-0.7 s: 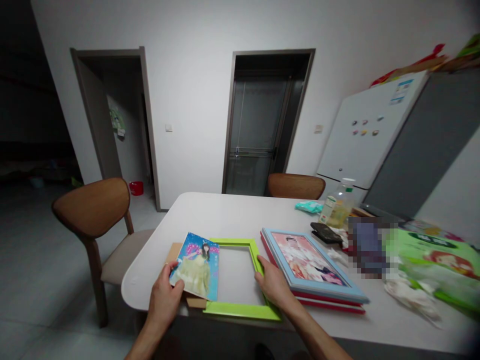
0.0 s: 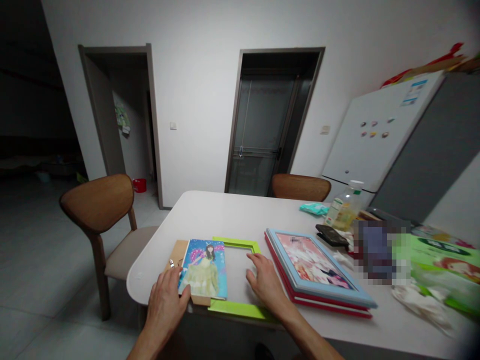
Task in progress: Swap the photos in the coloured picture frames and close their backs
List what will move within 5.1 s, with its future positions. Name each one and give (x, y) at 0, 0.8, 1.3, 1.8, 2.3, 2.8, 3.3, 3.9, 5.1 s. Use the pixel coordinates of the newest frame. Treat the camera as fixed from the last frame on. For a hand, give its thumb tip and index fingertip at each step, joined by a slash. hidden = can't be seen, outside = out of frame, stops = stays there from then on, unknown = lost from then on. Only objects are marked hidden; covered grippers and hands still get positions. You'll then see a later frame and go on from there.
brown backing board with stand: (179, 266) (179, 266) (179, 266) (179, 266) (185, 269) (183, 275) (228, 272) (238, 271) (238, 270)
photo of woman in dress with cream card back: (204, 268) (217, 251) (247, 271) (240, 269) (237, 273) (241, 274) (241, 274) hidden hidden
left hand: (184, 284)/(185, 269) (208, 257)/(209, 245) (219, 287)/(222, 270) (225, 300)/(228, 284) (193, 303)/(197, 276) (164, 309)/(170, 281) (217, 299)/(217, 271) (236, 305)/(232, 288) (233, 316)/(231, 289)
right hand: (250, 271)/(246, 255) (230, 254)/(227, 246) (260, 261)/(252, 250) (253, 258)/(248, 251) (248, 261)/(248, 254) (187, 307)/(186, 276) (249, 296)/(235, 272) (258, 299)/(246, 284) (248, 305)/(235, 304)

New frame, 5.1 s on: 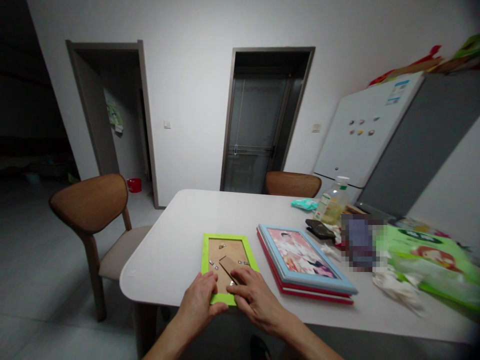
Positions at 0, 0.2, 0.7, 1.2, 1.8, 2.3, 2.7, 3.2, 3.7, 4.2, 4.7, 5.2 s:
lime green picture frame: (229, 266) (228, 267) (228, 266) (227, 268) (226, 269) (230, 273) (230, 269) (231, 271) (266, 251) (304, 246) (294, 248) (233, 220)
photo of woman in dress with cream card back: hidden hidden hidden hidden hidden hidden hidden hidden hidden (306, 245) (295, 245) (233, 218)
stack of light blue and red picture frames: (301, 259) (301, 259) (301, 259) (301, 259) (301, 259) (301, 259) (301, 259) (301, 259) (301, 259) (301, 259) (300, 275) (233, 239)
left hand: (224, 308)/(222, 283) (224, 308)/(222, 285) (223, 308)/(222, 281) (222, 310)/(220, 283) (220, 314)/(219, 282) (228, 319)/(231, 292) (227, 315)/(230, 293) (228, 313)/(235, 283) (273, 265)/(259, 251) (292, 268)/(285, 250) (273, 288)/(270, 253) (211, 248)/(212, 228)
right hand: (238, 297)/(226, 296) (236, 293)/(226, 290) (216, 272)/(213, 272) (223, 247)/(221, 248) (223, 239)/(225, 242) (245, 256)/(241, 257) (240, 300)/(229, 300) (253, 271)/(247, 259) (269, 258)/(259, 246) (327, 246)/(318, 236) (322, 259)/(311, 252) (249, 228)/(246, 224)

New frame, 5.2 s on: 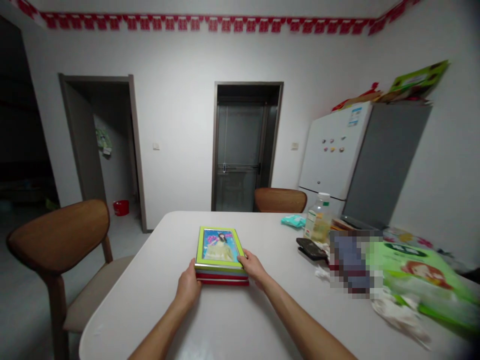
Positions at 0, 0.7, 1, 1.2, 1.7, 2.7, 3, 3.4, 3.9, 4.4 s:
lime green picture frame: (221, 248) (214, 256) (214, 256) (214, 256) (214, 256) (242, 313) (238, 353) (230, 343) (227, 320) (228, 318)
brown backing board with stand: hidden hidden hidden hidden hidden hidden (237, 347) (229, 336) (226, 317) (225, 316)
photo of woman in dress with cream card back: (220, 247) (211, 259) (211, 259) (211, 259) (211, 259) (242, 323) hidden hidden hidden hidden
stack of light blue and red picture frames: (221, 272) (201, 275) stops
left hand: (197, 284)/(198, 260) (224, 240)/(203, 204) (225, 253)/(206, 220) (208, 233)/(213, 240) (195, 223)/(210, 256) (230, 326)/(234, 314) outside outside outside/(253, 352) (202, 327)/(196, 301)
right hand: (238, 257)/(234, 252) (223, 235)/(236, 200) (224, 245)/(230, 217) (229, 236)/(221, 241) (229, 226)/(226, 256) (259, 274)/(260, 257) (268, 302)/(262, 282) (255, 317)/(248, 295) (250, 308)/(244, 290) (248, 302)/(243, 290)

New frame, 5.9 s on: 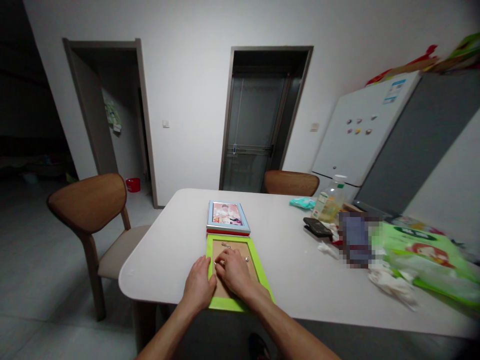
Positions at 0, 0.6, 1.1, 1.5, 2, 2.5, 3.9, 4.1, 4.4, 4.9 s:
lime green picture frame: (235, 271) (236, 272) (234, 271) (237, 276) (236, 273) (236, 273) (245, 273) stops
brown backing board with stand: (234, 268) (234, 268) (234, 268) (233, 263) (185, 263) (184, 265) (179, 265) stops
photo of woman in dress with cream card back: hidden hidden hidden hidden (235, 270) (235, 270) (208, 268) (209, 269) (209, 268) (205, 266)
left hand: (211, 275)/(211, 259) (211, 276)/(210, 259) (212, 275)/(210, 258) (217, 264)/(212, 255) (175, 256)/(174, 258) (172, 258)/(169, 250) (187, 282)/(187, 270) (188, 283)/(187, 272) (206, 291)/(207, 271) (213, 300)/(217, 270)
right hand: (218, 264)/(217, 264) (240, 297)/(232, 293) (239, 281)/(231, 266) (238, 270)/(232, 257) (252, 265)/(251, 255) (260, 268)/(258, 252) (265, 263)/(266, 252) (265, 264)/(265, 254) (261, 264)/(259, 253) (226, 264)/(224, 245)

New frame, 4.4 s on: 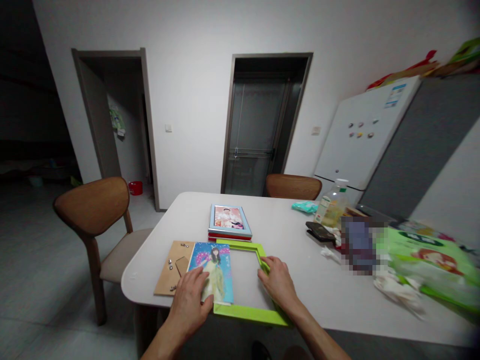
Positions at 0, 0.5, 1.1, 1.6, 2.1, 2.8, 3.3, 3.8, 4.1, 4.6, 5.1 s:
brown backing board with stand: (180, 268) (180, 268) (180, 268) (180, 268) (180, 268) (180, 268) (180, 268) (182, 269) (182, 269) (183, 268) (192, 258)
photo of woman in dress with cream card back: (211, 272) (207, 269) (225, 257) (248, 274) (249, 270) (244, 273) (244, 274) (241, 276) (241, 277) (245, 274) (245, 274)
left hand: (207, 294)/(208, 275) (214, 304)/(219, 274) (215, 257)/(214, 251) (225, 289)/(224, 270) (230, 301)/(230, 278) (236, 301)/(234, 286) (237, 302)/(235, 286) (198, 308)/(200, 279) (185, 308)/(187, 276) (175, 293)/(172, 275) (184, 286)/(185, 265)
right hand: (263, 269)/(261, 258) (227, 268)/(226, 248) (239, 257)/(236, 250) (261, 267)/(250, 251) (259, 259)/(250, 250) (256, 261)/(257, 261) (254, 262)/(257, 261) (235, 254)/(236, 254) (235, 257)/(236, 254) (189, 283)/(190, 269) (204, 277)/(201, 260)

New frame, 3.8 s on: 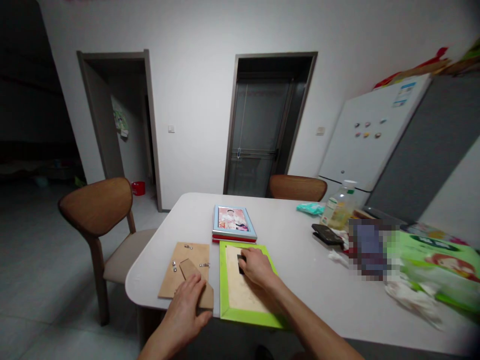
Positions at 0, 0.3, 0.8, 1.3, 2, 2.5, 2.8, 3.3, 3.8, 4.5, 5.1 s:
brown backing board with stand: (187, 271) (188, 271) (188, 270) (197, 260) (255, 275) (251, 278) stops
left hand: (203, 312)/(205, 281) (191, 311)/(192, 278) (179, 295)/(177, 276) (189, 288)/(190, 267) (251, 313)/(242, 272) (258, 338)/(247, 289) (250, 335)/(243, 291) (251, 334)/(243, 288) stops
right hand: (241, 256)/(241, 256) (241, 259)/(241, 256) (194, 285)/(195, 271) (210, 279)/(206, 262) (272, 287)/(261, 274) (263, 297)/(254, 283) (265, 276)/(261, 272) (271, 275)/(265, 272) (268, 270)/(263, 270) (276, 278)/(266, 272) (249, 252)/(246, 254)

